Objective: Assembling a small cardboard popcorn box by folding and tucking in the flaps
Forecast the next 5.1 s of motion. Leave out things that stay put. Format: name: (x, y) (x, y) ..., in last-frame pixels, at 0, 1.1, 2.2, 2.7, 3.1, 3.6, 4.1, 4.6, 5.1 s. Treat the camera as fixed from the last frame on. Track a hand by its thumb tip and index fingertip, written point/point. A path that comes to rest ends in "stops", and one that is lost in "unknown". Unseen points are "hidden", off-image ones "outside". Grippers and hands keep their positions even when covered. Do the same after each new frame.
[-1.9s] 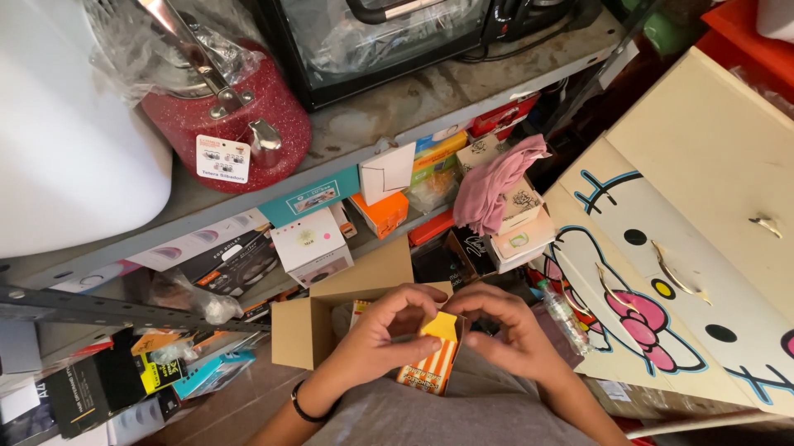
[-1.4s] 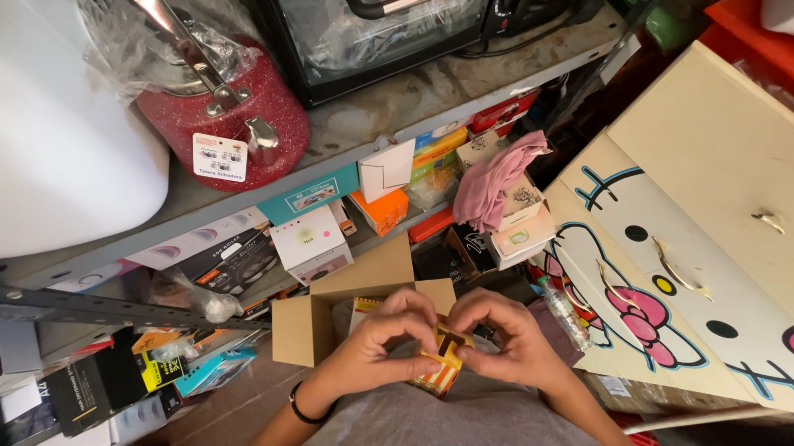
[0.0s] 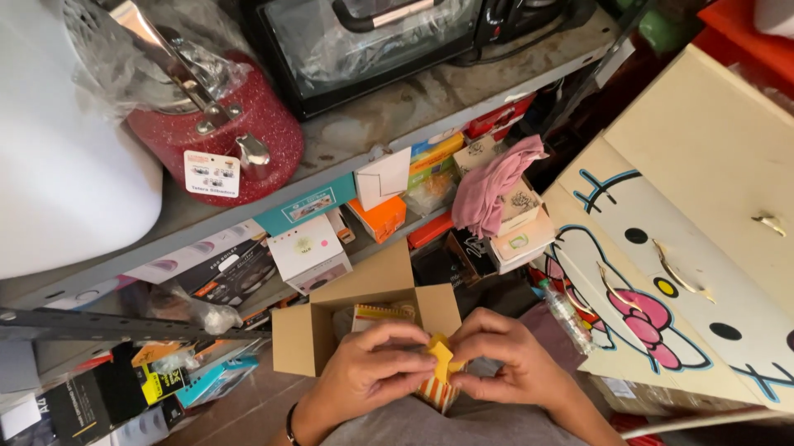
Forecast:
left hand: (429, 372)/(435, 363) (447, 407)/(445, 370) (443, 401)/(433, 373) (443, 403)/(430, 378) (443, 406)/(426, 381) (442, 408)/(432, 381) (442, 407)/(423, 384) (441, 406)/(438, 353) (436, 401)/(437, 370)

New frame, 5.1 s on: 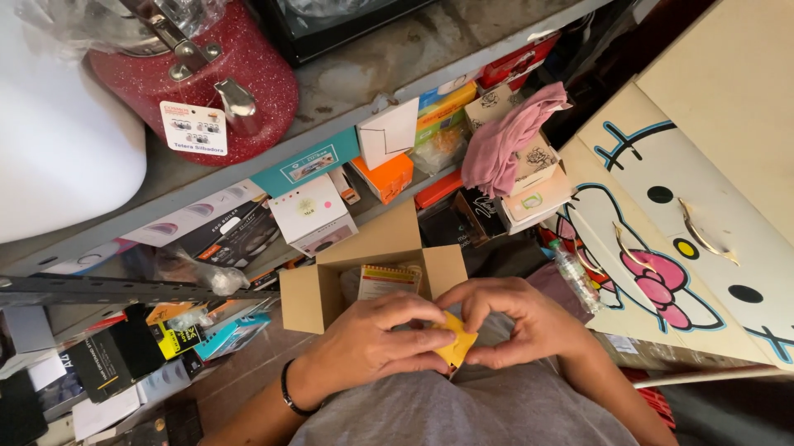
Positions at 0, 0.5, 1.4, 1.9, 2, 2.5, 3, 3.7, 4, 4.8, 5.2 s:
left hand: (449, 368)/(451, 338) (448, 372)/(453, 332) (453, 372)/(446, 353) (455, 388)/(448, 344) (455, 387)/(447, 346) (456, 381)/(444, 345) (453, 379)/(444, 346) (452, 377)/(449, 338) (454, 378)/(445, 346) (458, 378)/(455, 355) (454, 380)/(453, 364)
right hand: (468, 361)/(473, 334) (467, 366)/(443, 323) (471, 369)/(448, 328) (463, 374)/(446, 331) (465, 370)/(446, 329) (464, 369)/(445, 329) (466, 370)/(445, 330) (465, 366)/(448, 328) (464, 369)/(449, 331) (466, 378)/(451, 337) (467, 378)/(452, 335)

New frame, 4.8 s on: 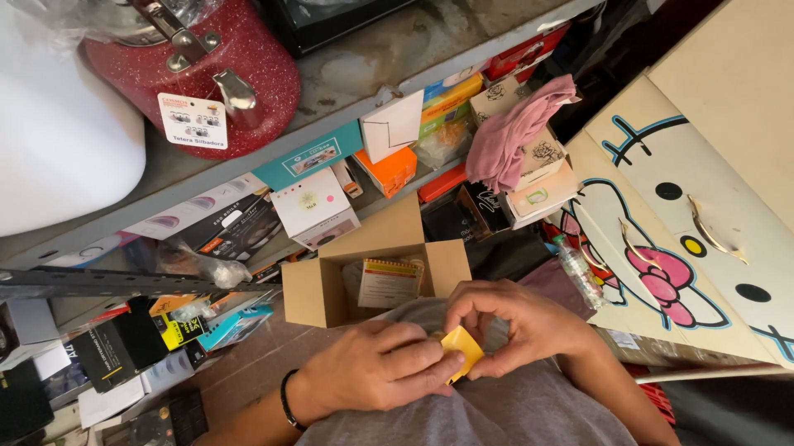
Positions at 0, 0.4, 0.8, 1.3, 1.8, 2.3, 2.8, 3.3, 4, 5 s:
small striped popcorn box: (462, 351) (460, 352) (462, 355) (464, 358) (462, 361) (461, 362) (461, 360) (463, 366) (457, 352) (463, 307)
left hand: (457, 379)/(455, 356) (454, 381)/(453, 365) (458, 390)/(451, 363) (456, 386)/(454, 363) (453, 390)/(450, 365) (453, 396)/(442, 367) (452, 391)/(445, 368) (454, 387)/(442, 368) (451, 385)/(432, 349) (437, 287)/(432, 240)
right hand: (466, 378)/(451, 337) (467, 379)/(452, 335) (470, 381)/(453, 335) (472, 384)/(458, 338) (468, 387)/(454, 343) (466, 387)/(453, 345) (470, 387)/(452, 343) (459, 346)/(456, 346) (459, 335)/(458, 327) (477, 279)/(444, 255)

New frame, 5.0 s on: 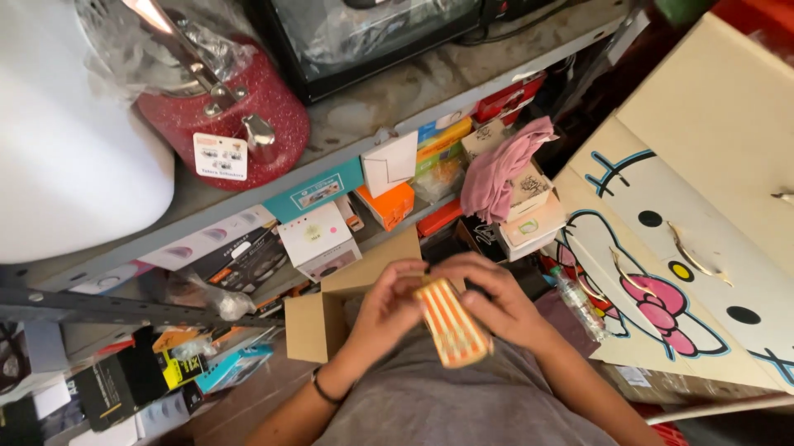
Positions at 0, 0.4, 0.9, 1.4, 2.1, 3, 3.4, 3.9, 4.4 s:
small striped popcorn box: (452, 323) (470, 262) (523, 249) outside outside hidden hidden hidden hidden
large popcorn maker carton: (360, 304) (360, 304) (360, 304) (360, 304) (360, 304) (360, 304) (372, 297) (370, 321) (392, 325)
left hand: (428, 306)/(424, 264) (439, 256)/(460, 255) (493, 258)/(514, 261) (484, 243)/(513, 254) (481, 243)/(505, 255) (403, 271)/(397, 261) (328, 333)/(301, 323) (317, 349)/(288, 360) (330, 345)/(323, 351)
right hand: (461, 293)/(433, 274) (456, 287)/(489, 226) (511, 276)/(545, 235) outside outside (643, 312)/(710, 307) (452, 335)/(479, 300) (451, 335)/(470, 337) (472, 365)/(477, 365)

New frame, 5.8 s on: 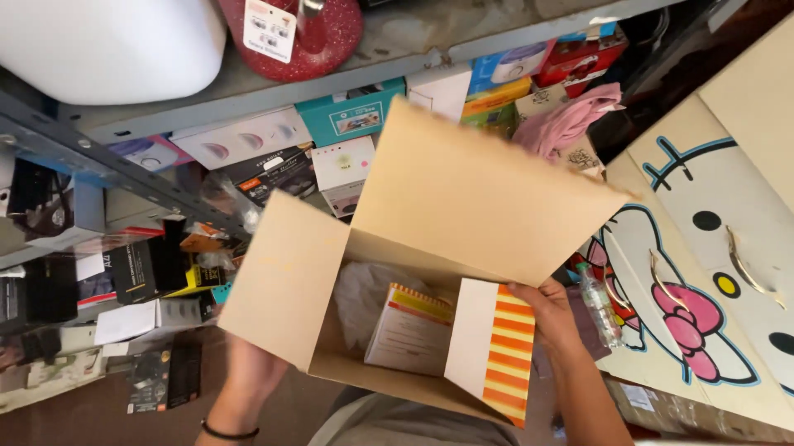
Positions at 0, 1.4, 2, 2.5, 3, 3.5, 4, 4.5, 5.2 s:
large popcorn maker carton: (409, 304) (406, 313) (397, 313) (424, 304) (442, 285) (429, 303) (420, 289) (419, 281) (416, 281)
left hand: (221, 311)/(284, 262) (342, 226)/(366, 243) (407, 262)/(396, 233) (470, 263)/(452, 225) (447, 213)/(445, 195) (468, 250)/(455, 221) (459, 249)/(439, 219) (358, 237)/(349, 230) (430, 305)/(414, 257)
right hand: (510, 287)/(510, 276) (519, 326)/(503, 286) (519, 320)/(503, 282) (527, 287)/(529, 250) (346, 364)/(309, 253) (539, 223)/(475, 174) (483, 301)/(489, 254) (476, 308)/(482, 263) (490, 282)/(482, 266)

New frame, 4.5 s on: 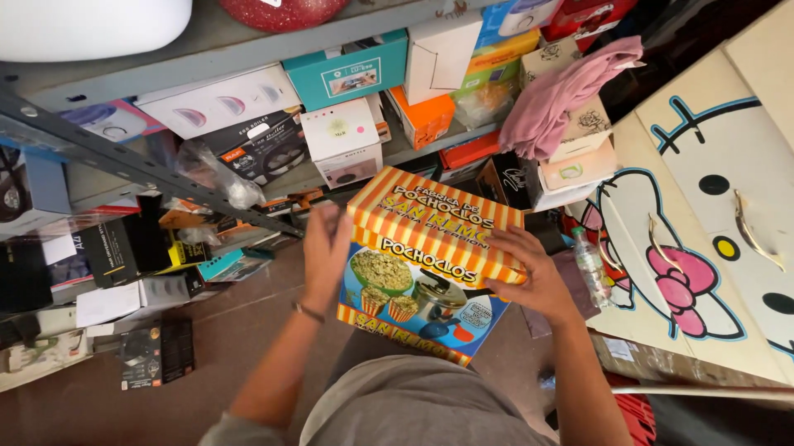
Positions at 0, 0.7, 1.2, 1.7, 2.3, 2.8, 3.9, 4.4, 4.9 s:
large popcorn maker carton: (428, 266) (427, 268) (426, 266) (427, 270) (436, 270) (362, 296) (387, 221) (382, 220) (400, 217)
pink cloth: (558, 99) (558, 99) (558, 99) (558, 99) (558, 99) (558, 99) (553, 87) (433, 208) (371, 214)
left hand: (356, 217)/(345, 210) (435, 286)/(417, 238) (430, 275)/(423, 245) (434, 267)/(428, 245) (374, 259)/(373, 244) (309, 323)/(302, 310) (365, 252)/(342, 250) (365, 247)/(336, 235) (358, 254)/(353, 242)
right hand: (482, 288)/(488, 242) (497, 261)/(488, 245) (501, 250)/(491, 234) (473, 270)/(474, 263) (483, 278)/(500, 256) (416, 315)/(433, 269) (544, 88)/(559, 60) (414, 205)/(424, 176) (338, 198)/(339, 181)

